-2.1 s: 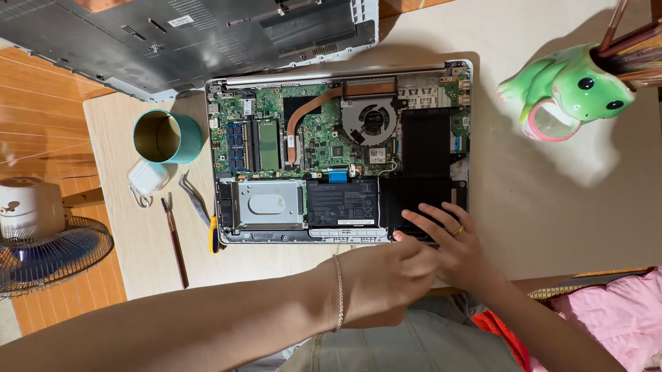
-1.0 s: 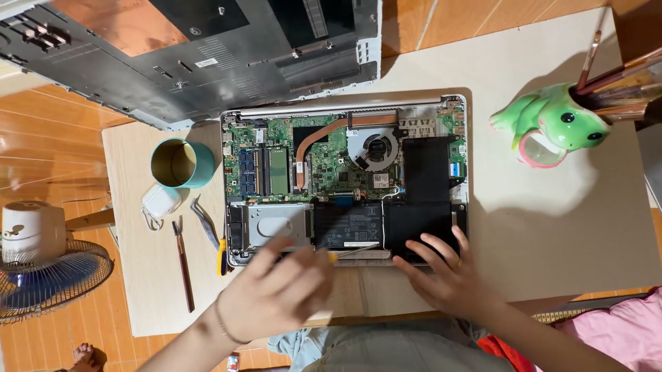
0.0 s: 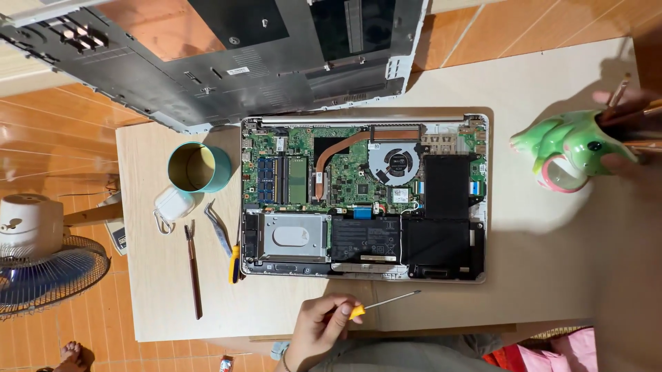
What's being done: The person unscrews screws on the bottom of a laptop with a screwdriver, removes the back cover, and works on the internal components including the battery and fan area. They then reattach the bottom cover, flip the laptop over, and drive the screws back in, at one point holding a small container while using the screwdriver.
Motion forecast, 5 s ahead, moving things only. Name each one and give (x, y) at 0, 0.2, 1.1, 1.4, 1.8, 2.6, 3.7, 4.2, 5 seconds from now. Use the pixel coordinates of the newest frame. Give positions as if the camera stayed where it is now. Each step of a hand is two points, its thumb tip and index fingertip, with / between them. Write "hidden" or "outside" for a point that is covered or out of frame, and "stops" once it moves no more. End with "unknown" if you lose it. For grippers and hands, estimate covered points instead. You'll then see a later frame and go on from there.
yellow and red screwdriver: (364, 308) (385, 308) (501, 224) (512, 213) (512, 203) (408, 252) (300, 194) (299, 191) (295, 189)
green frog-shaped brush holder: (571, 148) (560, 151) (565, 161) (561, 158) (559, 155) (561, 147) (568, 159) stops
left hand: (349, 305)/(358, 304) (371, 302)/(368, 297) (499, 241)/(493, 220) (516, 225)/(506, 208) (514, 216)/(505, 200) (402, 269)/(397, 248) (288, 201)/(292, 194) (287, 195)/(294, 190) (282, 194)/(289, 189)
right hand: (597, 154)/(612, 102) (583, 163)/(601, 133) (570, 178)/(618, 140) (557, 178)/(604, 142) (557, 181)/(603, 144) (603, 150)/(622, 114) (387, 189)/(376, 167) (379, 185)/(362, 167) (361, 182)/(344, 160)

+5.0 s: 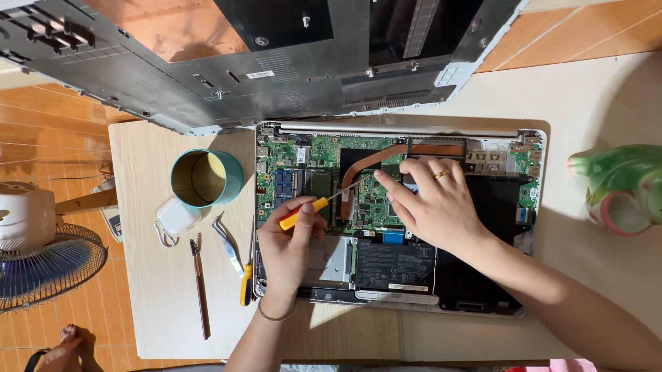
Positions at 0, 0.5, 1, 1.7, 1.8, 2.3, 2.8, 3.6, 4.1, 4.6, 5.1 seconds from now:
yellow and red screwdriver: (321, 203) (295, 209) (292, 212) (291, 211) (292, 212) (293, 212) (294, 211) (326, 199) (333, 194) (364, 188) (384, 194)
left hand: (308, 208)/(313, 201) (281, 215)/(288, 207) (278, 217)/(286, 209) (278, 216)/(286, 208) (279, 216)/(286, 208) (281, 218)/(288, 209) (281, 217)/(288, 209) (324, 203)/(319, 194) (346, 191)/(336, 188) (368, 191)/(364, 182) (381, 195)/(375, 196)
right hand: (392, 198)/(377, 174) (389, 185)/(378, 176) (379, 178)/(386, 175) (393, 186)/(386, 178) (394, 186)/(385, 178) (392, 188)/(393, 181) (405, 194)/(391, 182) (387, 185)/(383, 175) (386, 185)/(385, 176) (389, 183)/(386, 174) (401, 192)/(395, 178)

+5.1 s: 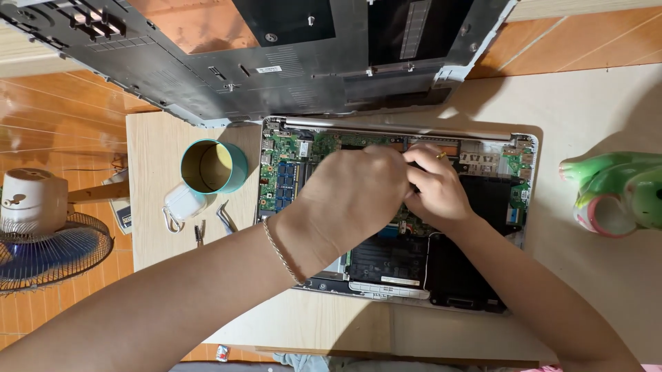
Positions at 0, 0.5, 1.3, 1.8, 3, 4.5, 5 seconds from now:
yellow and red screwdriver: (384, 181) (405, 188) hidden hidden hidden hidden (279, 205)
left hand: (381, 184)/(376, 185) (390, 187)/(398, 173) (390, 181)/(382, 178) (368, 179)/(364, 176) (376, 194)/(397, 184) (375, 191)/(371, 182) (257, 226)/(274, 203)
right hand: (402, 186)/(397, 172) (399, 187)/(395, 174) (399, 187)/(400, 175) (393, 183)/(389, 172) (390, 173)/(392, 162) (388, 164)/(386, 147) (390, 184)/(372, 171)

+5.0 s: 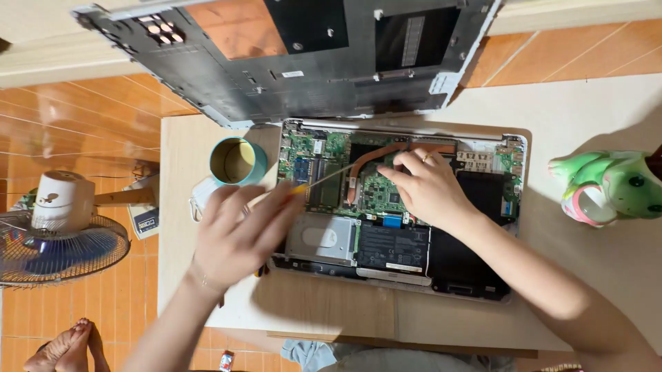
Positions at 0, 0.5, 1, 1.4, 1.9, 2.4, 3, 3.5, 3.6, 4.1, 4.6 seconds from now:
yellow and red screwdriver: (303, 188) (269, 235) (273, 226) (260, 218) stops
silver laptop bottom cover: (305, 58) (305, 58) (305, 58) (305, 58) (327, 66) (314, 82) (449, 220) (112, 237) (129, 251) (354, 226) (417, 236)
left hand: (278, 213)/(295, 192) (261, 250)/(253, 241) (262, 259)/(256, 240) (234, 238)/(223, 221) (210, 110)/(197, 96) (170, 109)/(178, 113) (262, 157)/(282, 153) (330, 186)/(363, 200) (335, 194)/(377, 211) (242, 304)/(275, 288) (283, 235)/(285, 219)
right hand: (397, 185)/(380, 172) (365, 256)/(369, 213) (368, 284)/(362, 262) (385, 288)/(376, 265) (492, 63)/(508, 37) (524, 73)/(535, 53) unknown

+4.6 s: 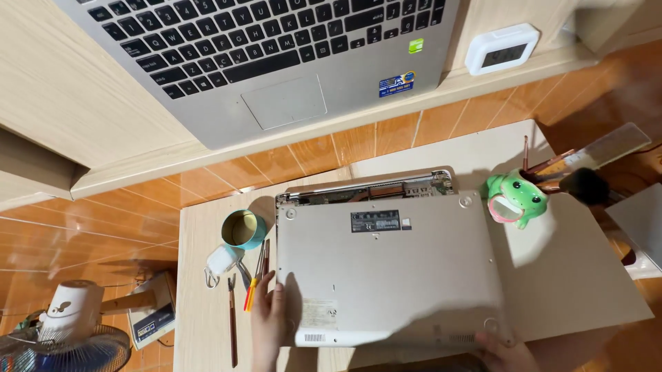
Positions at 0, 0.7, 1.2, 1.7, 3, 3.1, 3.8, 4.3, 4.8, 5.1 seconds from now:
silver laptop bottom cover: (388, 269) (375, 242) (375, 239) (374, 237) (373, 240) (372, 244) (378, 269) stops
laptop being repaired: (374, 190) (374, 190) (374, 190) (374, 190) (374, 190) (374, 190) (374, 190) (331, 247) (331, 246) (337, 251)
left hand: (275, 286)/(276, 275) (293, 265)/(276, 254) (296, 269)/(279, 256) (296, 265)/(280, 255) (297, 272)/(279, 260) (298, 284)/(278, 270) (269, 247)/(272, 245) (273, 226)/(276, 238) (276, 212)/(278, 231) (280, 211)/(280, 227)
right hand: (485, 332)/(490, 312) (467, 269)/(479, 252) (466, 270)/(478, 254) (461, 270)/(474, 253) (451, 256)/(472, 236) (450, 257)/(471, 236) (437, 239)/(459, 215) (436, 226)/(459, 208) stops

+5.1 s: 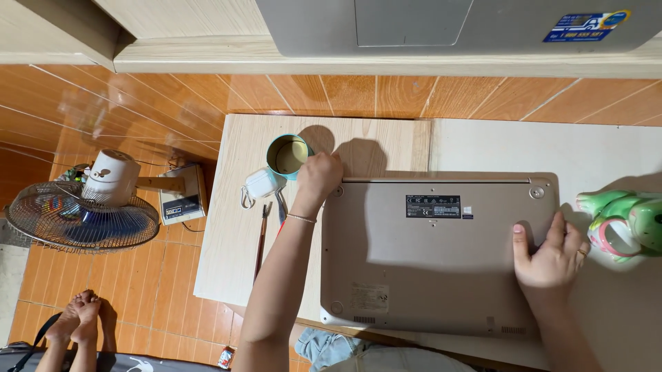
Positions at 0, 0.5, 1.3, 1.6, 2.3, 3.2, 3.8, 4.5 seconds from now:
silver laptop bottom cover: (437, 255) (435, 254) (441, 255) (439, 253) (443, 254) (443, 256) (443, 257) (439, 283)
laptop being repaired: (437, 252) (435, 250) (440, 251) (438, 249) (442, 250) (442, 252) (442, 253) (437, 279)
left hand: (335, 151)/(329, 168) (334, 150)/(327, 163) (339, 141)/(334, 168) (335, 139)/(332, 168) (373, 149)/(355, 172) (440, 149)/(422, 170) (467, 158)/(460, 167) (429, 215)/(431, 210)
right hand: (515, 231)/(556, 222) (516, 229)/(556, 220) (547, 164)/(543, 167) (535, 137)/(530, 169) (538, 136)/(534, 175) (469, 150)/(478, 181) (468, 151)/(477, 180) (461, 216)/(473, 216)

